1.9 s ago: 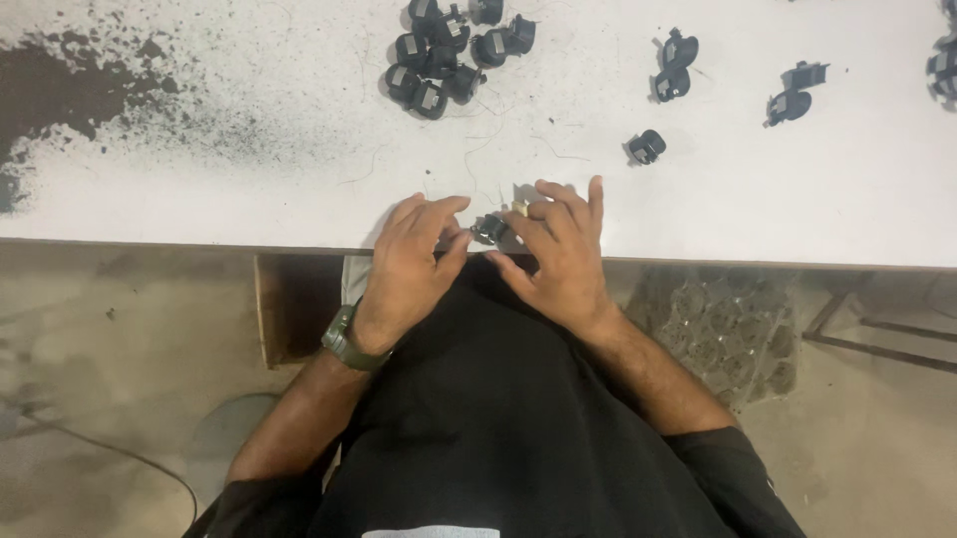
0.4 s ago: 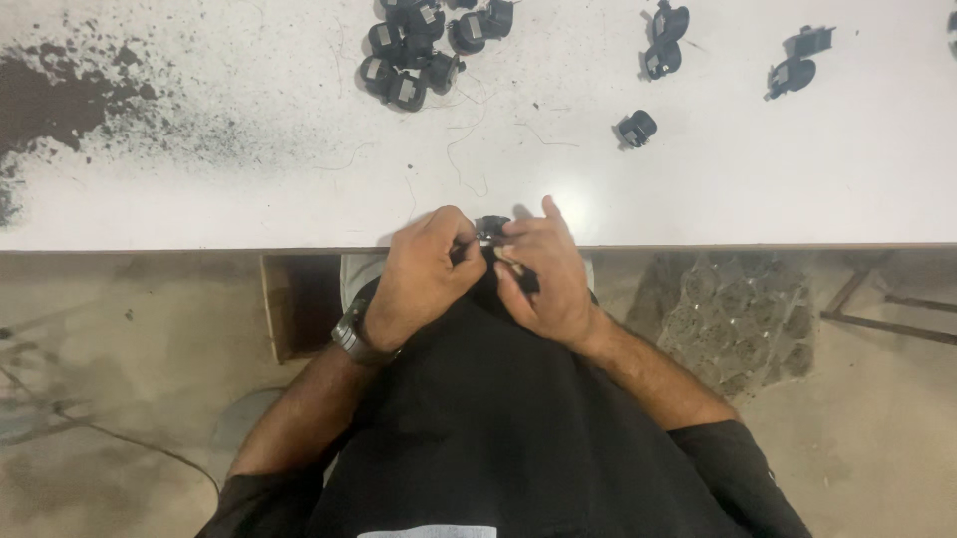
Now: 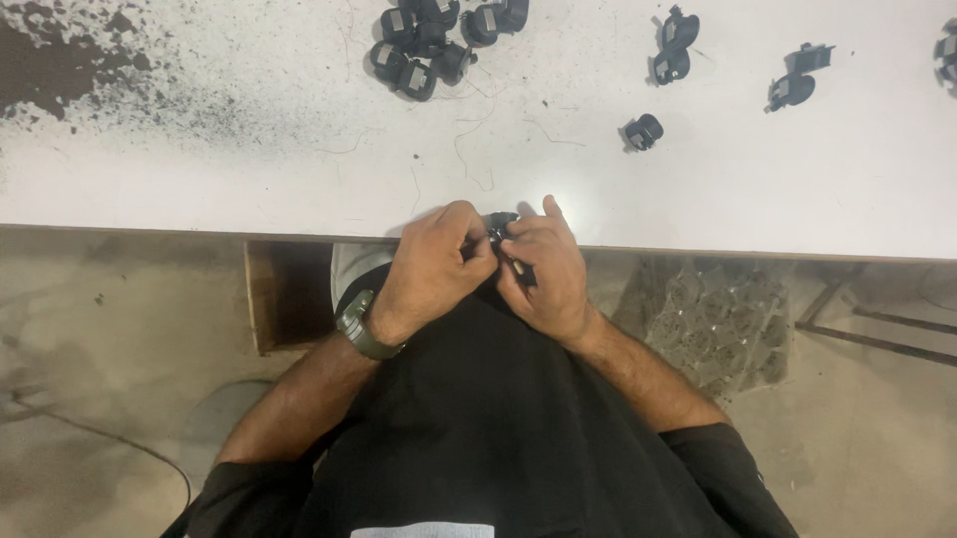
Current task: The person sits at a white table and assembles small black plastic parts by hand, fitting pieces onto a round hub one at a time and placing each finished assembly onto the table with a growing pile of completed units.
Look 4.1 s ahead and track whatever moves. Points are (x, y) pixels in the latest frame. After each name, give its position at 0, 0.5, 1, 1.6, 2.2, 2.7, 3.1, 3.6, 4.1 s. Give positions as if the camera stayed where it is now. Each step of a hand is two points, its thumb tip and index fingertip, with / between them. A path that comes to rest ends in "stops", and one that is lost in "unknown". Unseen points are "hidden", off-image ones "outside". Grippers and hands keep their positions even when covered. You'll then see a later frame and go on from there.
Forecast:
small metal snips: (516, 265) (597, 181) (530, 195) (516, 194) (532, 226) (512, 257) (511, 259) (499, 246) (500, 246)
round black plastic part: (501, 229) (615, 106) stops
round black plastic part: (417, 81) (417, 81) (449, 199) (488, 226) (491, 221) stops
left hand: (482, 242)/(471, 239) (437, 123)/(394, 108) (432, 207)/(446, 182) (490, 257)/(506, 226) (474, 239)/(473, 230) (472, 243)/(473, 234) (480, 247)/(480, 243) (468, 236)/(470, 229) (466, 238)/(470, 230)
right hand: (504, 258)/(508, 246) (594, 190)/(601, 179) (524, 229)/(520, 211) (502, 247)/(509, 209) (524, 250)/(525, 234) (501, 255)/(508, 243) (498, 257)/(504, 247) (498, 260)/(507, 259) (497, 245)/(497, 244)

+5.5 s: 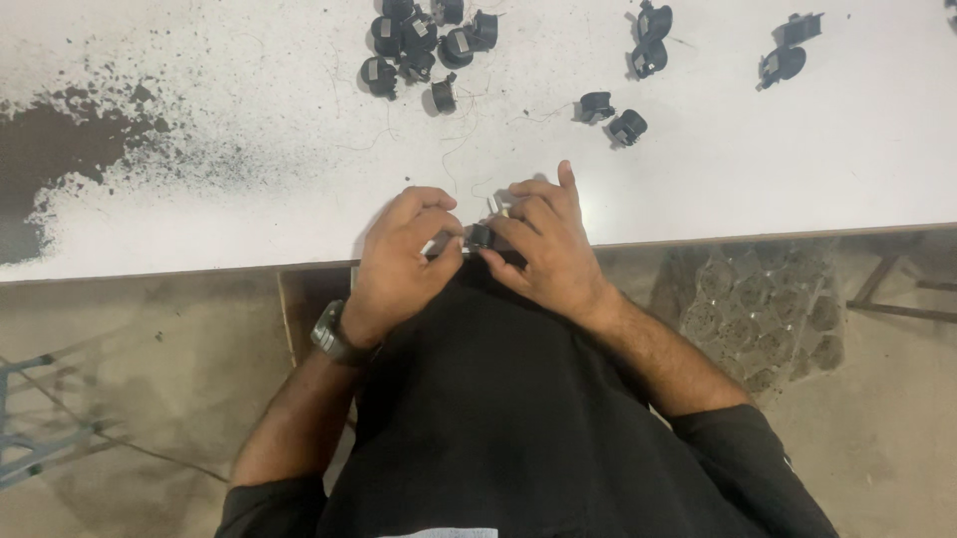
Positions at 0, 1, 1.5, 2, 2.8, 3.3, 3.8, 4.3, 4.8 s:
small metal snips: (501, 206) (508, 258) (582, 194) (493, 192) (500, 200) (509, 256) (506, 257) (503, 258) (490, 249)
round black plastic part: (477, 236) (491, 231) (585, 128) stops
round black plastic part: (443, 96) (443, 96) (444, 91) (451, 215) (476, 228) (470, 229) stops
left hand: (458, 242)/(456, 231) (475, 246)/(467, 245) (472, 103)/(430, 82) (443, 231)/(437, 212) (466, 244)/(458, 235) (473, 257)/(458, 235) (463, 243)/(459, 236) (469, 242)/(465, 235) (459, 238)/(459, 233)
right hand: (489, 258)/(490, 222) (505, 260)/(505, 252) (581, 202)/(582, 190) (480, 252)/(483, 205) (476, 247)/(490, 213) (508, 261)/(516, 245) (495, 253)/(495, 244) (494, 255)/(492, 247) (490, 258)/(492, 256)

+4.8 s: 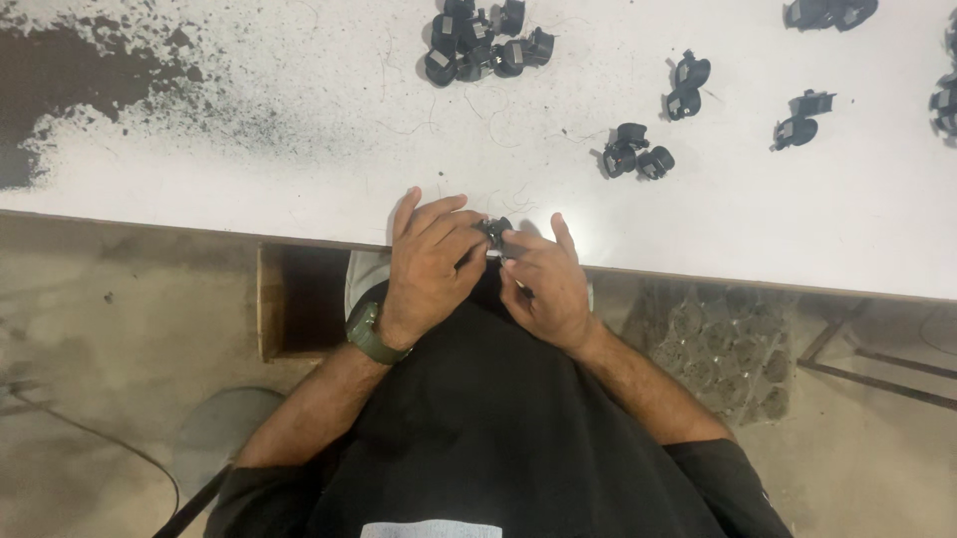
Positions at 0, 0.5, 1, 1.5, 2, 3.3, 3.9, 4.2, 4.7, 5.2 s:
small metal snips: (508, 260) (511, 252) (526, 208) (533, 217) (535, 231) (520, 225) (514, 225) (521, 228) (517, 273) (522, 271)
round black plastic part: (496, 233) (495, 235) (501, 230) (513, 239) (514, 258) (519, 244) (525, 246) (519, 247) (508, 247) (506, 247)
left hand: (480, 244)/(482, 240) (478, 246)/(481, 235) (485, 245)/(481, 214) (436, 190)/(415, 153) (487, 251)/(487, 241) (472, 251)/(471, 250) (490, 237)/(485, 230) (472, 252)/(467, 246) (483, 256)/(473, 253) (489, 261)/(481, 259)
right hand: (505, 268)/(512, 266) (507, 257)/(507, 261) (505, 248)/(516, 216) (511, 257)/(517, 227) (517, 271)/(523, 246) (495, 267)/(511, 240) (497, 266)/(509, 240) (501, 270)/(512, 240) (510, 277)/(518, 259) (515, 275)/(515, 268)

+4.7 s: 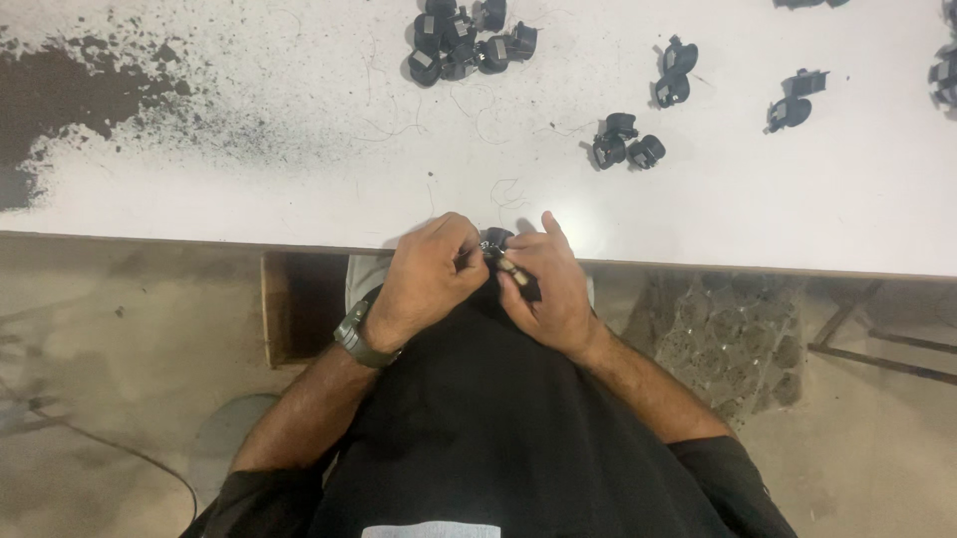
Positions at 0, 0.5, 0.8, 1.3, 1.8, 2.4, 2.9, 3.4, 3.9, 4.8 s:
small metal snips: (511, 269) (517, 266) (617, 191) (579, 189) (501, 207) (503, 265) (503, 268) (502, 270) (491, 258) (512, 220)
round black plastic part: (495, 244) (497, 243) (609, 131) stops
round black plastic part: (456, 63) (456, 63) (456, 63) (457, 145) (485, 235) (481, 235) stops
left hand: (477, 253)/(466, 251) (483, 258)/(474, 256) (473, 169)/(457, 153) (452, 165)/(454, 135) (464, 245)/(475, 220) (464, 249)/(463, 236) (465, 253)/(463, 244) (464, 250)/(464, 243) (466, 251)/(465, 246) (462, 247)/(449, 214)
right hand: (505, 273)/(511, 255) (510, 271)/(509, 264) (610, 189)/(623, 176) (583, 218)/(571, 204) (480, 251)/(489, 218) (498, 269)/(503, 254) (491, 264)/(492, 251) (492, 265)/(493, 256) (492, 265)/(490, 262) (516, 241)/(504, 231)

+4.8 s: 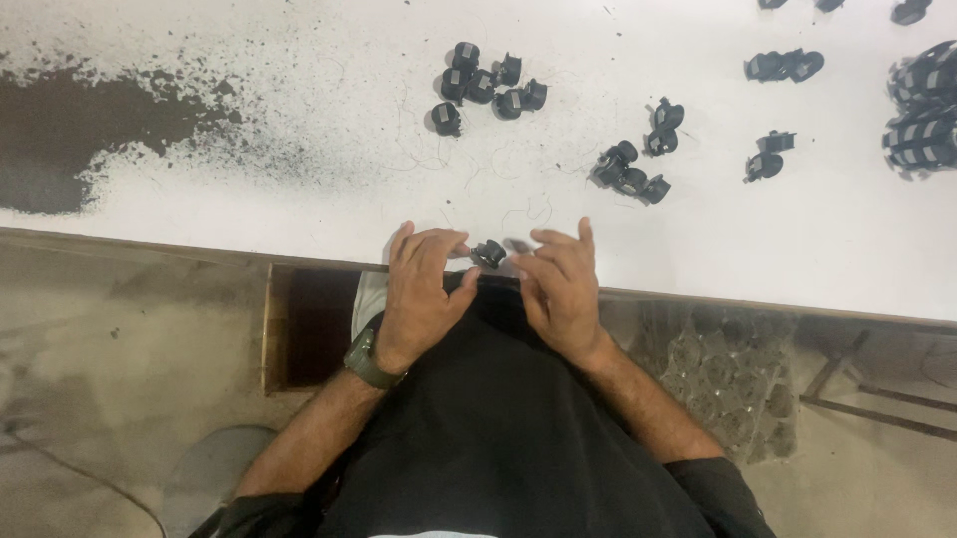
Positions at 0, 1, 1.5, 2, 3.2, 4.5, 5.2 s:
small metal snips: (520, 248) (510, 250) (513, 298) (517, 298) (538, 244) (525, 284) (522, 287)
round black plastic part: (489, 254) (488, 271) (501, 268) (504, 269) (617, 200) stops
round black plastic part: (534, 96) (534, 96) (534, 96) (534, 96) (510, 254) stops
left hand: (473, 271)/(464, 239) (468, 279)/(467, 274) (485, 280)/(476, 278) (487, 283)/(475, 280) (522, 266)/(504, 246) (494, 272)/(494, 260) (492, 267)/(490, 261)
right hand: (523, 268)/(513, 257) (495, 294)/(505, 267) (506, 299)/(510, 286) (507, 294)/(511, 285) (532, 281)/(528, 253) (520, 284)/(525, 269) (515, 285)/(518, 272)

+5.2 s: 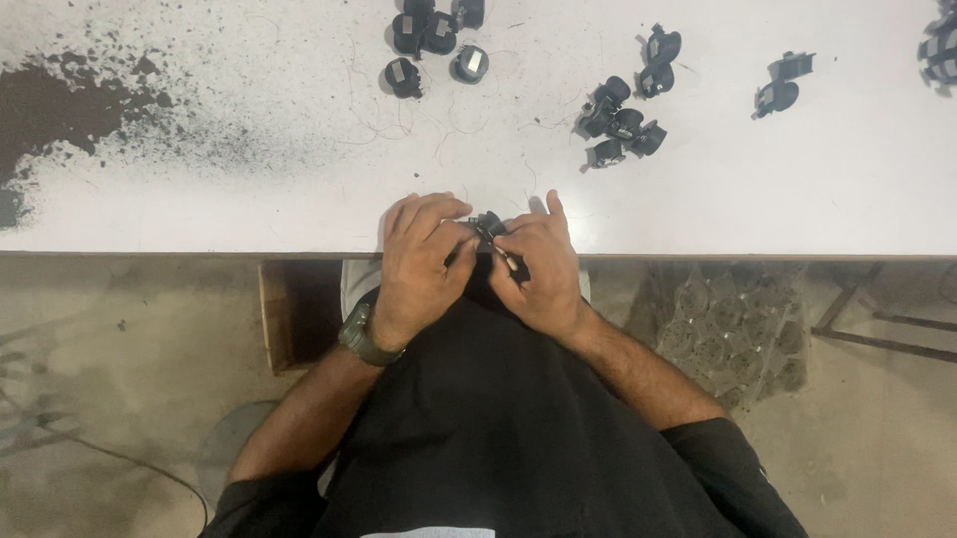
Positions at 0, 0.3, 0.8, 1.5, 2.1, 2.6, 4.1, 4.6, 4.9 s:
small metal snips: (507, 259) (501, 253) (505, 255) (511, 205) (502, 213) (506, 260) (502, 190) (512, 204) (503, 255)
round black plastic part: (487, 230) (486, 228) (485, 225) (486, 233) (485, 237) (484, 235) (585, 136) stops
round black plastic part: (470, 63) (470, 63) (470, 63) (470, 63) (470, 63) (470, 63) (477, 223) stops
left hand: (472, 240)/(469, 235) (472, 240)/(469, 235) (471, 243)/(468, 233) (464, 235)/(466, 221) (462, 236)/(463, 229) (465, 243)/(457, 239) (453, 227)/(477, 215) (460, 244)/(462, 228) (465, 243)/(463, 228)
right hand: (500, 256)/(501, 243) (499, 263)/(500, 256) (497, 251)/(495, 243) (491, 251)/(497, 218) (488, 261)/(495, 230) (499, 265)/(503, 246) (489, 250)/(491, 207) (486, 247)/(503, 221) (496, 257)/(506, 239)

